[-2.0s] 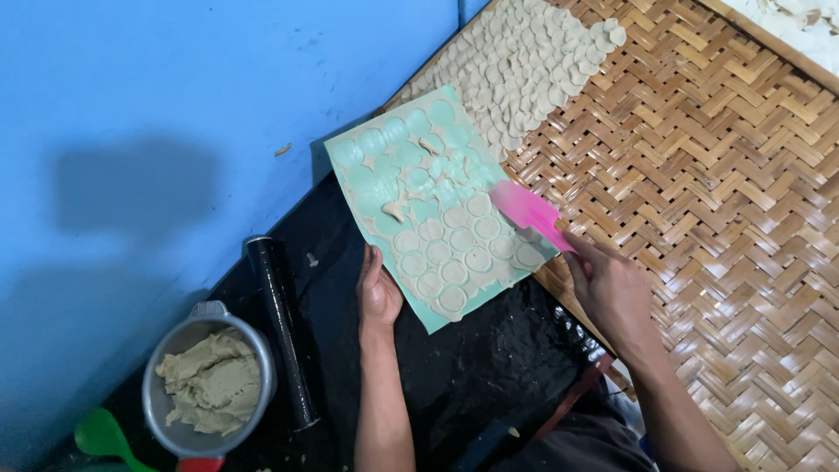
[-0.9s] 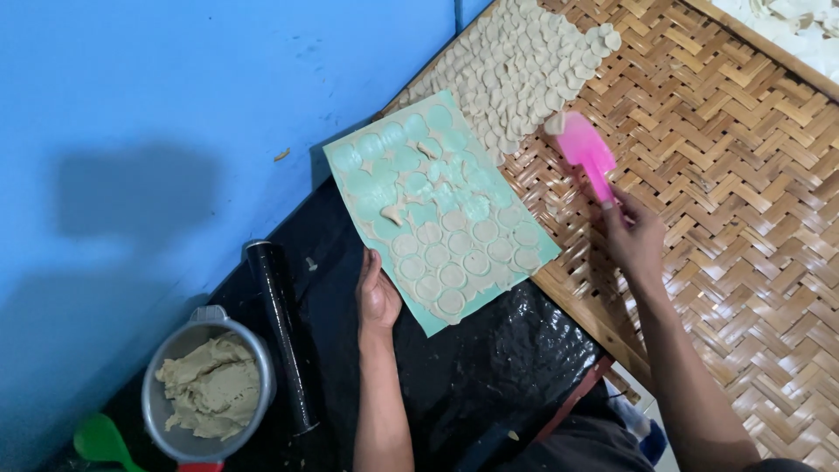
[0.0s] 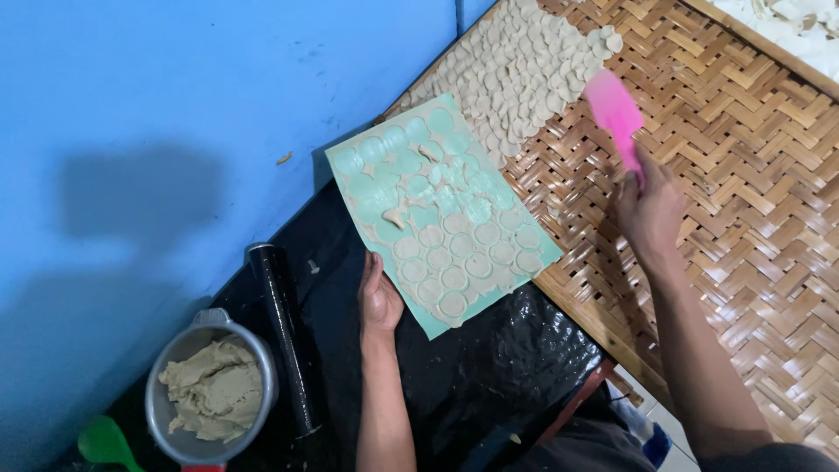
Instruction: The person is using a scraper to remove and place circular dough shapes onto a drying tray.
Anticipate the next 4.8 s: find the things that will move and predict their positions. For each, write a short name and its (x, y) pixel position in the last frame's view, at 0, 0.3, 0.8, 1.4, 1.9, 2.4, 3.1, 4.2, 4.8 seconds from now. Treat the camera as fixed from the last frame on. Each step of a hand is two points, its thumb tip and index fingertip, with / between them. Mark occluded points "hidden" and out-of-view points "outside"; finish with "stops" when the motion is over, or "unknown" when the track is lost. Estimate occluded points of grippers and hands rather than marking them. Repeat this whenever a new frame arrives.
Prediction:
pink plastic scraper: (616, 111) (521, 217) (505, 238) (505, 226) (507, 218) (515, 204) (496, 227) (637, 87) (654, 87)
round dough piece: (456, 224) (457, 223) (455, 224) (456, 222) (455, 222) (456, 223) (454, 221) (609, 58) (606, 64)
right hand: (634, 173)/(637, 150) (569, 260)/(566, 239) (553, 278)/(548, 257) (557, 263)/(548, 245) (555, 259)/(548, 237) (556, 250)/(552, 225) (543, 265)/(538, 245) (648, 141)/(648, 128) (665, 152)/(672, 122)

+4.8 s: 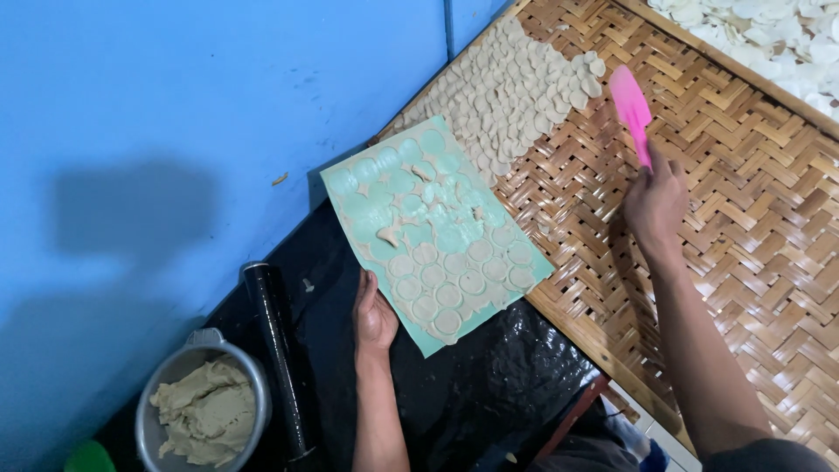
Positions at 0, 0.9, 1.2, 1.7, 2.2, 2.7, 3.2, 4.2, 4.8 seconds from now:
pink plastic scraper: (632, 108) (527, 249) (529, 249) (522, 251) (513, 251) (557, 192) (623, 98) (528, 216) (551, 239)
round dough piece: (481, 250) (475, 248) (476, 248) (475, 249) (469, 245) (523, 171) (595, 72) (600, 82) (600, 82)
right hand: (645, 169)/(651, 141) (572, 293)/(573, 270) (574, 292)/(572, 270) (569, 292)/(567, 272) (568, 291)/(560, 275) (598, 251)/(590, 237) (634, 149)/(632, 138) (574, 256)/(574, 237) (597, 278)/(596, 260)

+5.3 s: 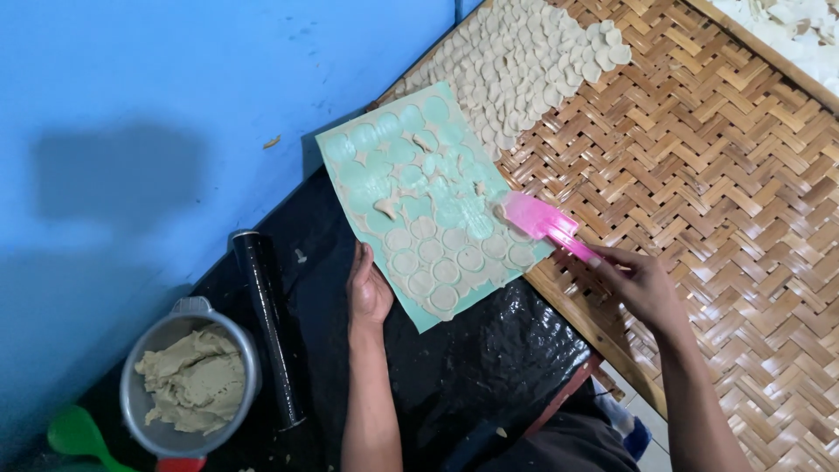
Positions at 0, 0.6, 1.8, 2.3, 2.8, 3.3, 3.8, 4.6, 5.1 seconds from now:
pink plastic scraper: (541, 222) (620, 131) (546, 191) (487, 267) (480, 274) (475, 277) (513, 208) (508, 200) (469, 277)
mint green plastic sheet: (430, 205) (429, 207) (412, 210) (342, 277) (337, 280) (342, 277) (346, 280) (346, 279) (353, 263)
round dough piece: (503, 208) (590, 105) (604, 77) stops
round dough piece: (519, 232) (520, 233) (508, 241) (445, 278) (441, 279) (439, 281) (476, 195) (458, 196) (458, 196)
round dough piece: (455, 239) (455, 240) (442, 249) (380, 305) (375, 307) (379, 307) (385, 306) (384, 306) (387, 293)
round dough piece: (423, 228) (423, 229) (410, 237) (346, 300) (341, 303) (345, 303) (351, 302) (349, 301) (353, 286)
round dough piece: (430, 250) (429, 252) (416, 261) (359, 321) (354, 324) (358, 324) (363, 324) (361, 323) (364, 308)
left hand: (367, 246)/(369, 222) (367, 246)/(369, 223) (349, 258)/(351, 231) (287, 336)/(287, 305) (283, 339)/(282, 308) (286, 340)/(286, 309) (291, 339)/(289, 310) (291, 338)/(290, 310) (293, 315)/(294, 288)
right hand: (597, 265)/(591, 247) (636, 187)/(635, 176) (583, 255)/(586, 231) (542, 305)/(538, 283) (536, 306)/(529, 283) (538, 305)/(528, 292) (562, 254)/(558, 238) (549, 255)/(546, 229) (531, 315)/(522, 292)

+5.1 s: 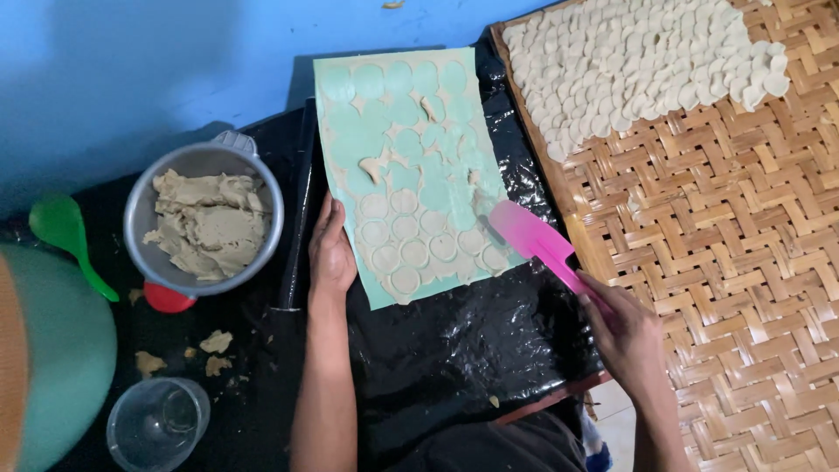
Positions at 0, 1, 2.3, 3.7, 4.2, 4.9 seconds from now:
pink plastic scraper: (532, 237) (521, 248) (503, 259) (486, 247) (494, 227) (480, 234)
right hand: (582, 298)/(583, 272) (572, 302)/(571, 275) (563, 304)/(552, 293) (539, 294)/(538, 271) (543, 279)/(540, 257) (527, 279)/(527, 260)

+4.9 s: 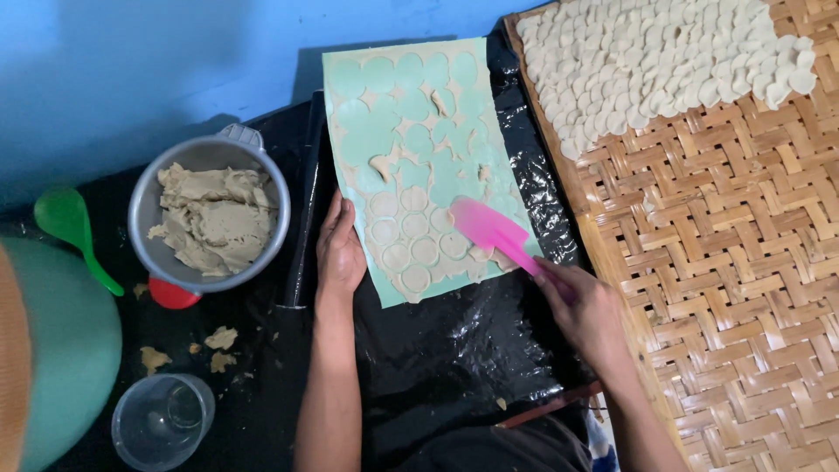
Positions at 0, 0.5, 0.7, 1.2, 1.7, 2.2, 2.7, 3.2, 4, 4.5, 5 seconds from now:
pink plastic scraper: (492, 231) (509, 216) (582, 193) (615, 184) (644, 189) (493, 234) (487, 238) (527, 212) (484, 230) (589, 187) (626, 183)
mint green plastic sheet: (423, 172) (424, 177) (431, 183) (454, 197) (452, 192) (452, 187) (453, 186) (454, 188) stops
round dough piece: (444, 220) (467, 194) (546, 160) (590, 149) (579, 154) (579, 154) (579, 154) (579, 154) (579, 154) hidden hidden
round dough piece: (414, 199) (414, 200) (421, 205) (441, 213) (439, 210) (441, 209) (438, 208) (440, 210) (439, 209) (549, 153) (591, 148)
round dough piece: (414, 226) (417, 228) (423, 232) (442, 241) (440, 238) (440, 237) (439, 235) (439, 238) stops
left hand: (347, 201)/(355, 174) (347, 203)/(352, 176) (353, 209)/(360, 182) (376, 217)/(383, 191) stops
right hand: (540, 278)/(540, 258) (563, 278)/(556, 262) (613, 265)/(611, 251) (634, 252)/(640, 239) (652, 264)/(666, 241) (542, 294)/(540, 267) (542, 294)/(537, 269) (563, 279)/(567, 254) (535, 284)/(529, 265) (616, 261)/(618, 245) (642, 247)/(649, 234)

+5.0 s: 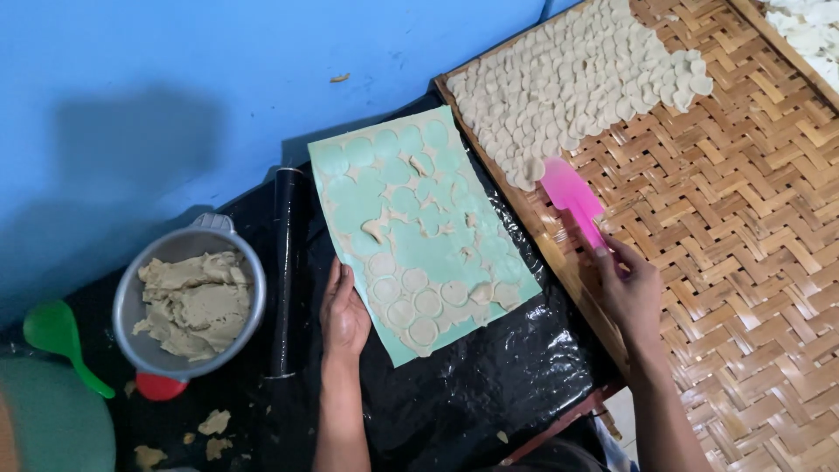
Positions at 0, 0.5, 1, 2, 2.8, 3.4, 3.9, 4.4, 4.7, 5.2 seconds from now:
pink plastic scraper: (573, 195) (532, 209) (462, 264) (448, 280) (578, 189) (600, 189) (443, 262) (433, 270) (457, 238) (432, 261)
round dough piece: (414, 281) (414, 278) (412, 277) (402, 276) (543, 164) stops
right hand: (601, 250)/(606, 237) (568, 272)/(570, 248) (522, 299)/(516, 277) (519, 311)/(509, 298) (605, 248)/(609, 233) (617, 249)/(628, 229) (504, 306)/(495, 281) (498, 306)/(487, 283) (507, 290)/(501, 267) (489, 300)/(481, 277)

